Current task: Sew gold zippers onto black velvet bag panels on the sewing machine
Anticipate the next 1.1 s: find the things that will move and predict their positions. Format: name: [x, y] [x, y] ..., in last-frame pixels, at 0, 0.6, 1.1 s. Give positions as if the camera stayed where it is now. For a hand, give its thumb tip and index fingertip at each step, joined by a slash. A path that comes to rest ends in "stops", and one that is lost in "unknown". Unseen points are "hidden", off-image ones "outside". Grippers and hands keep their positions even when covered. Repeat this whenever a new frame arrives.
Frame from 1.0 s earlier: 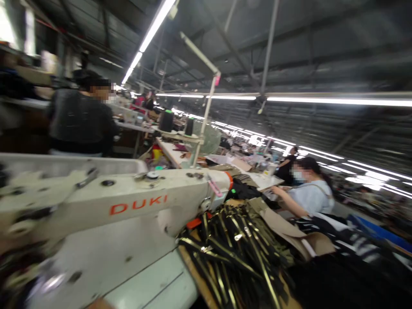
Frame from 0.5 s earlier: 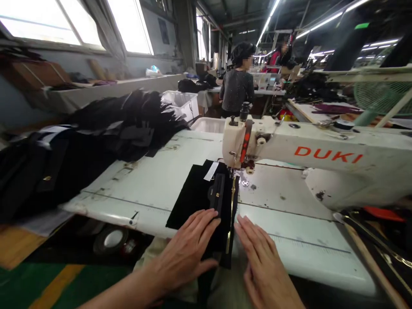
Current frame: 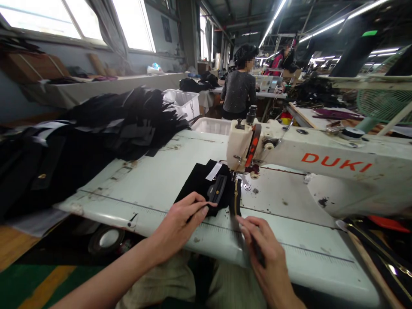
gold zipper with black tape: [237, 210] [233, 217] [266, 206]
left hand: [205, 207]/[217, 205] [209, 232]/[222, 222] [205, 220]/[223, 208]
right hand: [245, 231]/[238, 217] [233, 247]/[225, 237] [269, 221]/[263, 215]

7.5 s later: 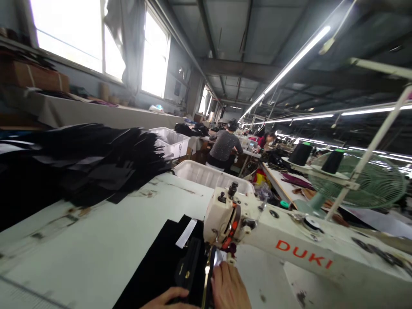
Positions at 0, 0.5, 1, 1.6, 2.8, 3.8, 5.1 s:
black velvet panel with leather trim and white label: hidden hidden [167, 275] [164, 284] [179, 241] [185, 227] [187, 228]
gold zipper with black tape: [207, 279] [209, 269] [208, 288] outside [206, 280] [207, 267] [205, 246]
right hand: [220, 274]/[213, 270] [220, 268]/[220, 271] [222, 257]/[220, 259] [227, 255]/[223, 247] [222, 290]/[205, 273] [220, 290]/[205, 270] unknown

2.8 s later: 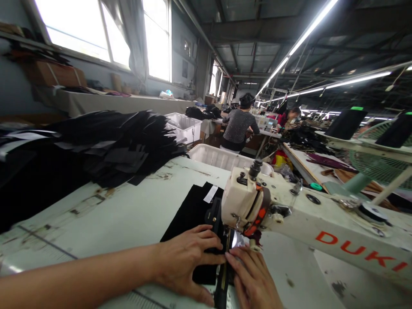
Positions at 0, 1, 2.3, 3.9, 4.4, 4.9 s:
black velvet panel with leather trim and white label: [195, 223] [200, 210] [203, 211] hidden hidden outside
gold zipper with black tape: [225, 262] [227, 249] [223, 229] hidden hidden [218, 289]
black velvet panel with strap: hidden hidden hidden [124, 136] [121, 134] [172, 272]
left hand: outside/[232, 264] [213, 288]/[230, 246] [211, 280]/[226, 250] [121, 132]/[115, 128] [131, 149]/[134, 148] outside

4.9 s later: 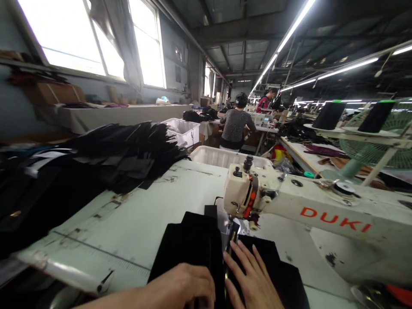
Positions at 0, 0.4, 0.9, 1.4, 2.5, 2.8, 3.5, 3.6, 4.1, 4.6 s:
black velvet panel with leather trim and white label: [274, 276] [277, 273] [273, 260] [271, 254] [269, 249] [269, 250] [270, 246] [270, 242] [269, 238] [272, 257]
gold zipper with black tape: [227, 266] [233, 270] [230, 262] [230, 257] [230, 250] [230, 251] [231, 248] [232, 246] [232, 244] [234, 266]
black velvet panel with strap: [188, 253] [196, 255] [196, 249] [196, 243] [196, 239] [196, 240] [198, 238] [199, 236] [201, 234] [195, 250]
left hand: outside [217, 295]/[232, 253] [211, 280]/[230, 244] [211, 279]/[232, 245] [213, 268]/[232, 242] [217, 271]/[233, 242] [214, 267]/[234, 237] [215, 265]/[233, 235] [217, 262]/[234, 231] [222, 260]/[233, 230]
right hand: [231, 276]/[224, 254] [238, 275]/[232, 251] [235, 257]/[230, 237] [237, 258]/[232, 243] [237, 256]/[230, 243] [237, 257]/[230, 244] [238, 252]/[231, 239] [239, 248]/[233, 235] [242, 244]/[233, 232] [241, 246]/[233, 230]

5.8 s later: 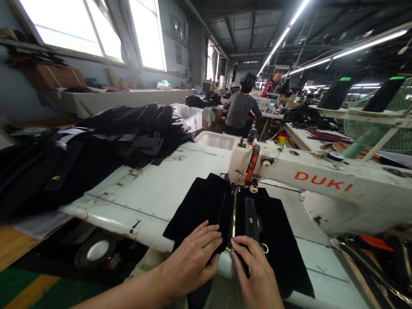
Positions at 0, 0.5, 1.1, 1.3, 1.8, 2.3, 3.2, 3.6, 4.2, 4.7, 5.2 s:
left hand: [214, 254]/[228, 241] [213, 245]/[226, 241] [214, 263]/[228, 250] [216, 257]/[228, 249] [223, 248]/[231, 249] [226, 256]/[226, 262] [220, 246]/[231, 245] [219, 249]/[230, 250] [211, 242]/[221, 246] [222, 243]/[225, 243] [221, 246]/[222, 246]
right hand: [238, 252]/[230, 243] [244, 259]/[227, 245] [236, 247]/[228, 245] [235, 249]/[229, 246] [233, 246]/[231, 250] [243, 255]/[238, 240] [234, 250]/[229, 244] [234, 248]/[231, 247] [237, 248]/[228, 243] [239, 256]/[231, 247] [241, 255]/[233, 247]

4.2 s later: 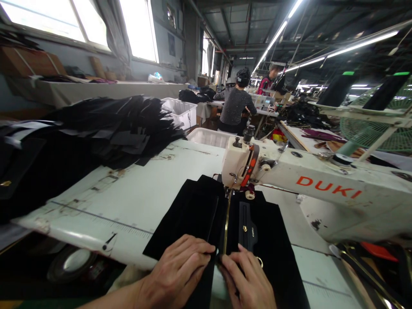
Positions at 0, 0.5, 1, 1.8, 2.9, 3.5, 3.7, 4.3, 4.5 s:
left hand: [201, 261]/[212, 266] [213, 261]/[217, 261] [212, 261]/[213, 262] [210, 251]/[221, 257] [218, 283]/[222, 253] [207, 257]/[216, 262] [214, 262]/[223, 265] [215, 271]/[225, 271] [205, 274]/[226, 268]
right hand: [231, 265]/[221, 259] [232, 274]/[224, 263] [235, 274]/[226, 263] [224, 264]/[221, 260] [228, 264]/[229, 260] [233, 269]/[225, 267] [236, 271]/[225, 265] [232, 265]/[225, 265] [232, 266]/[225, 265]

